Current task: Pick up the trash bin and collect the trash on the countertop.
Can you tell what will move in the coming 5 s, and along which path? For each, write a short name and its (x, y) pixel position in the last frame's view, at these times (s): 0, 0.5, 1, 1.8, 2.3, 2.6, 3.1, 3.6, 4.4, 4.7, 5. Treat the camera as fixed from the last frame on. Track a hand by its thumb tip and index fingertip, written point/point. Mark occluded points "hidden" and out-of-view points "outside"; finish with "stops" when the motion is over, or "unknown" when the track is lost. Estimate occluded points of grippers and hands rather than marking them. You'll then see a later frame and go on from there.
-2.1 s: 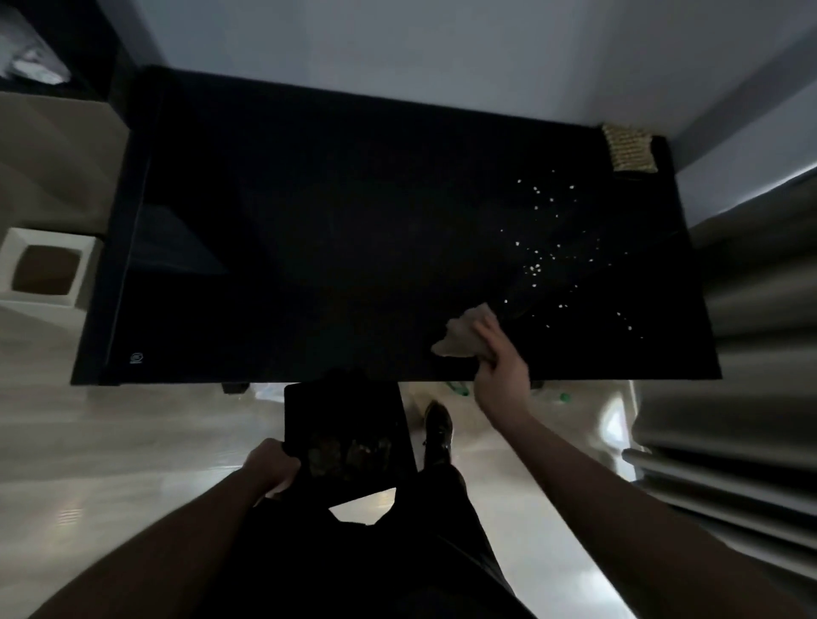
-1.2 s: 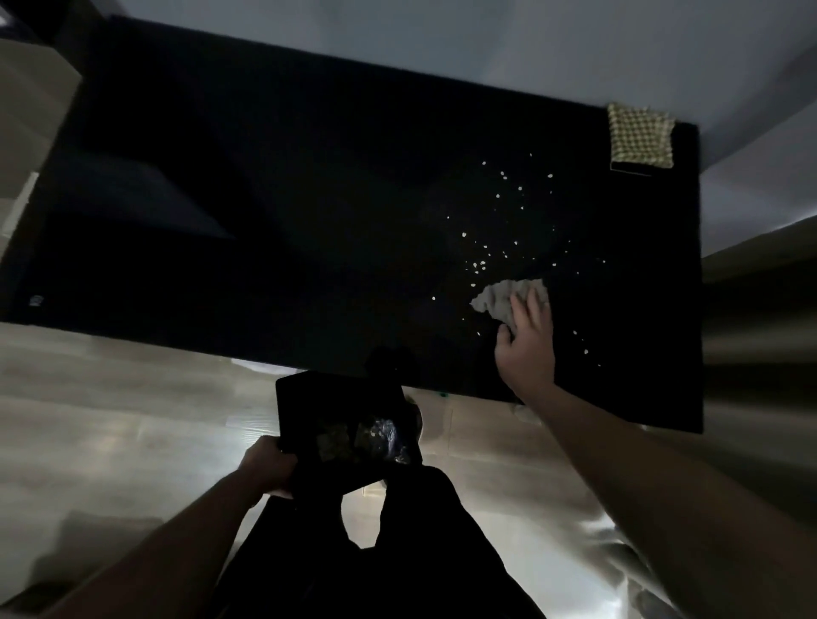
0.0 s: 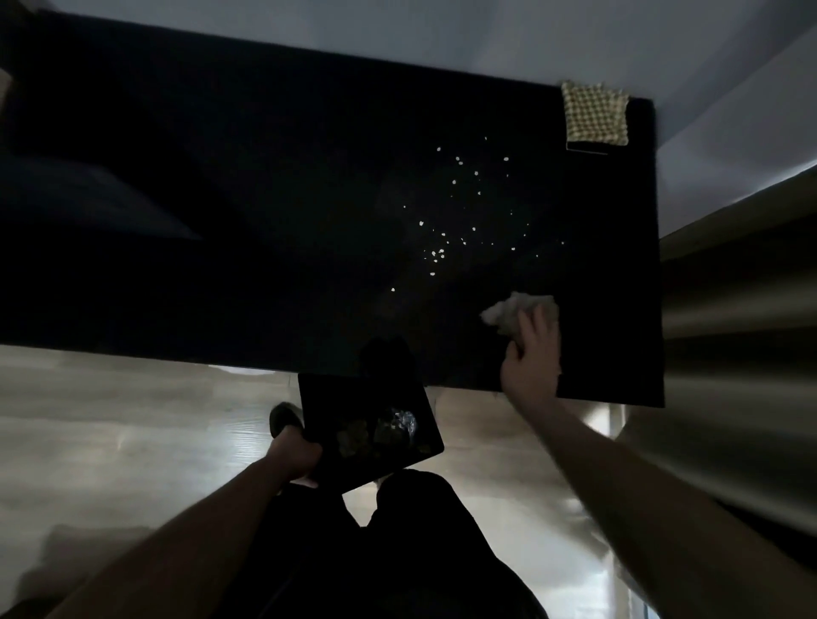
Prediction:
black square trash bin: (370, 429) (367, 433) (368, 430) (366, 429) (366, 427) (366, 423) (367, 425) (364, 427) (351, 437) (349, 436) (344, 440)
gray rag: (518, 314) (386, 370) (431, 240) (414, 296) (414, 182) (370, 321) (389, 268) (365, 189) (423, 317) (396, 346) (389, 417)
left hand: (315, 453)/(312, 453) (313, 450)/(312, 449) (309, 454)/(305, 452) (305, 454)/(303, 453) (306, 450)/(311, 447) (309, 447)/(308, 445) (308, 453)/(309, 451) (308, 450)/(314, 446) (289, 460)/(299, 458) stops
right hand: (515, 350)/(520, 315) (419, 384)/(388, 355) (430, 264)/(423, 228) (447, 319)/(424, 278) (414, 212)/(411, 180) (403, 341)/(373, 318) (417, 287)/(393, 257) (362, 213)/(365, 194) (443, 331)/(434, 312) (416, 375)/(403, 346) (414, 429)/(392, 398)

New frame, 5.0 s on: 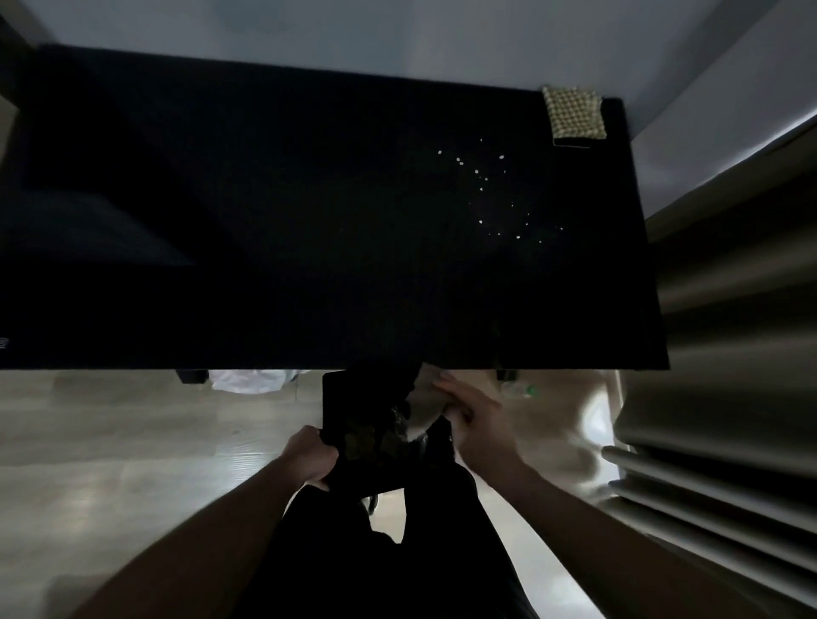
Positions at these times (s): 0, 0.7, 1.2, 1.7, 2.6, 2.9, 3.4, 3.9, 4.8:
black square trash bin: (380, 431) (426, 419) (445, 414) (456, 412) (445, 419) (456, 411) (450, 416) (434, 418) (416, 422)
gray rag: (428, 400) (564, 197) (495, 278) (481, 305) (474, 368) (497, 241) (475, 181) (466, 382) (463, 151)
left hand: (326, 454)/(334, 456) (376, 452)/(382, 446) (404, 447)/(398, 449) (422, 446)/(408, 442) (417, 448)/(407, 443) (416, 444)/(408, 441) (407, 453)/(398, 453) (413, 435)/(409, 435) (371, 448)/(372, 440)
right hand: (451, 409)/(430, 380) (577, 206)/(574, 190) (514, 296)/(500, 275) (509, 310)/(488, 291) (502, 370)/(472, 367) (524, 250)/(505, 227) (487, 203)/(472, 180) (494, 392)/(462, 376) (481, 160)/(469, 135)

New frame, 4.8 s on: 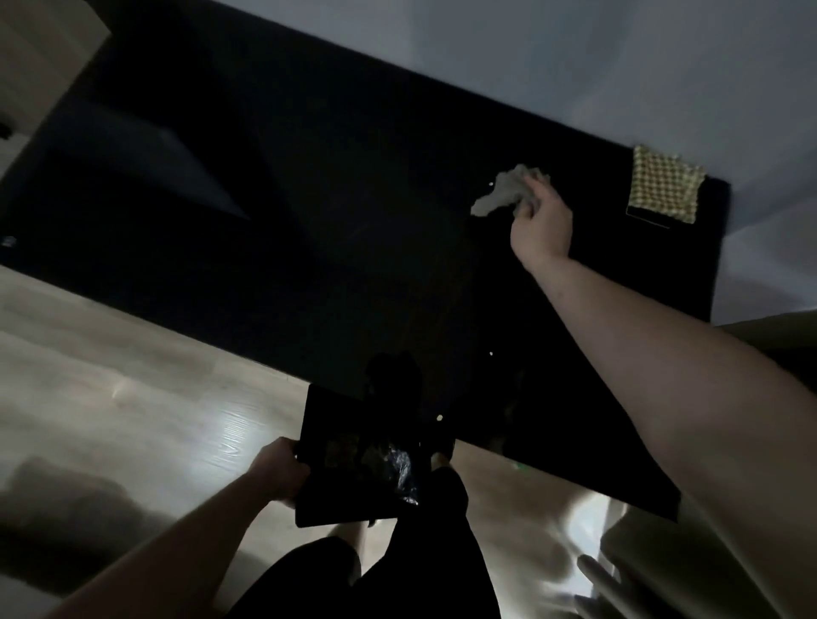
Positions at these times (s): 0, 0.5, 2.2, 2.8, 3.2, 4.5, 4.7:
black square trash bin: (363, 459) (375, 455) hidden (377, 451) (380, 457) (376, 466) (386, 469)
gray rag: (509, 190) (426, 332) (557, 163) (402, 369) (420, 372) (642, 387) (644, 386)
right hand: (527, 206)/(523, 175) (447, 362)/(431, 336) (565, 176)/(565, 159) (427, 389)/(398, 370) (450, 391)/(426, 357) (659, 414)/(672, 381) (638, 408)/(640, 385)

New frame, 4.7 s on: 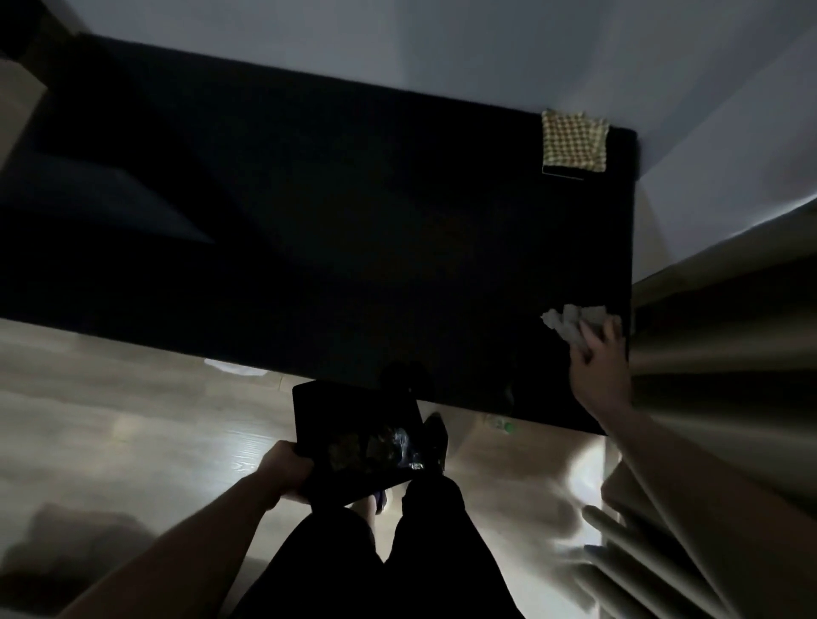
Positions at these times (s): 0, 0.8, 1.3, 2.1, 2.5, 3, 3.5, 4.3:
black square trash bin: (359, 442) (390, 439) (379, 449) (297, 437) (270, 435) (253, 429) (223, 418) (81, 433)
gray rag: (578, 325) (556, 322) (441, 385) (474, 312) (442, 267) (308, 220) (163, 419) (56, 386)
left hand: (309, 467)/(314, 473) (354, 480)/(350, 482) (344, 477)/(338, 472) (212, 459)/(216, 465) (182, 457)/(195, 453) (170, 434)/(181, 438) (123, 424)/(131, 433) outside
right hand: (575, 346)/(577, 326) (572, 341)/(566, 311) (462, 405)/(441, 381) (487, 332)/(499, 309) (427, 285)/(446, 257) (313, 245)/(308, 213) (202, 417)/(157, 391) (87, 402)/(52, 367)

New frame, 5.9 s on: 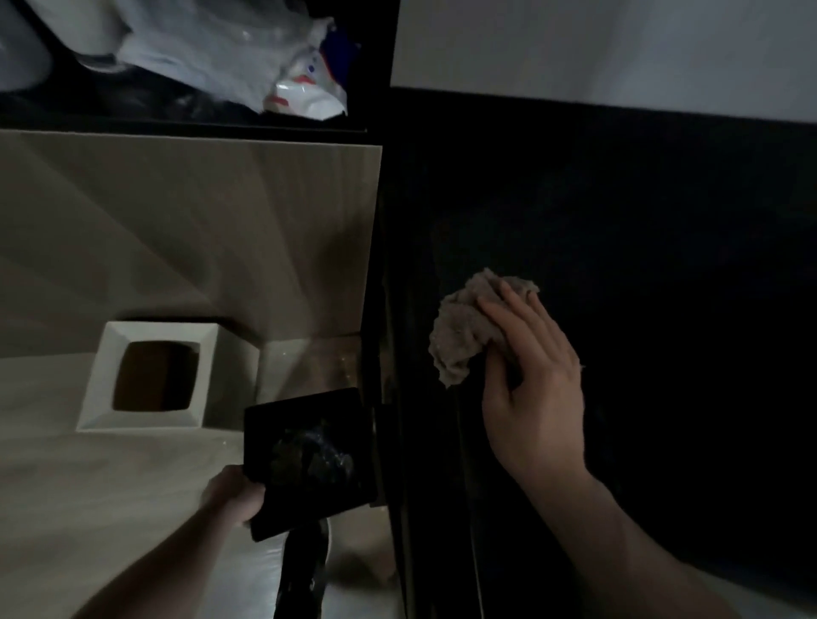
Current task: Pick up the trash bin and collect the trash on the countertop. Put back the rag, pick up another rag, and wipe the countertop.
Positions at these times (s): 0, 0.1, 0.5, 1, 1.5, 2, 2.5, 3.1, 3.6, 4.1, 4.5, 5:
black square trash bin: (309, 461) (310, 447) (301, 439) (285, 425) stops
gray rag: (475, 322) (479, 322) (487, 322) (469, 335) (509, 457) outside outside outside outside outside stops
left hand: (252, 484)/(255, 494) (261, 471)/(261, 478) unknown
right hand: (494, 347)/(488, 297) (493, 348)/(489, 297) (492, 354)/(483, 300) (479, 369)/(486, 311) (572, 517)/(580, 467) outside outside outside outside outside outside outside

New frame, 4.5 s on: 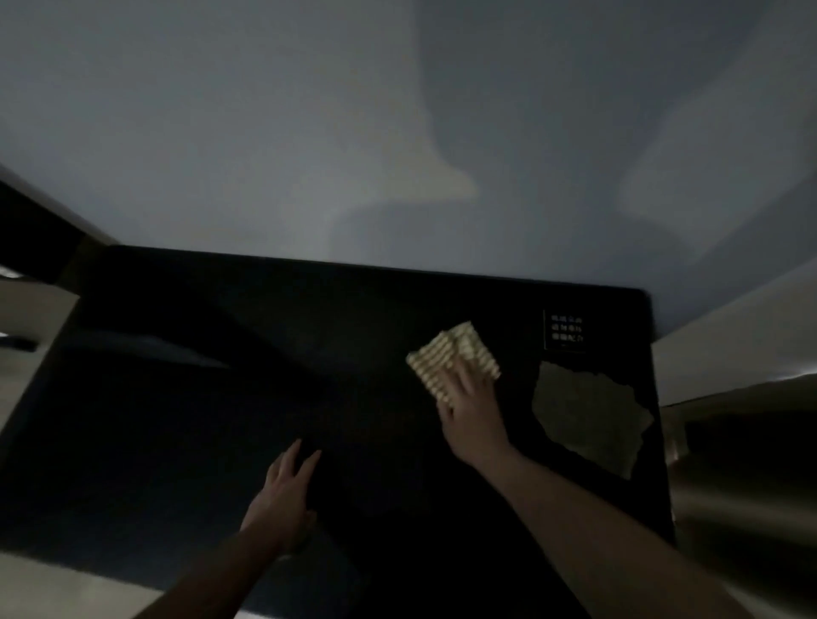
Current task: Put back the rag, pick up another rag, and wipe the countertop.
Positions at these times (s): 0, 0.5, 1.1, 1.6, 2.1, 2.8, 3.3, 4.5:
yellow checkered rag: (452, 361) (410, 458) (343, 376) (297, 336) (142, 320) (166, 275) (56, 445) (108, 400)
left hand: (316, 505)/(317, 443) (291, 513)/(301, 451) (82, 408)/(81, 373) (45, 380)/(29, 364) (49, 377)/(25, 356) (42, 376)/(26, 355) (27, 378)/(26, 354) (27, 379)/(27, 356)
right hand: (445, 402)/(443, 373) (426, 473)/(424, 457) (294, 384)/(314, 366) (258, 347)/(286, 317) (116, 344)/(112, 323) (130, 298)/(149, 277) (48, 461)/(34, 440) (71, 415)/(95, 390)

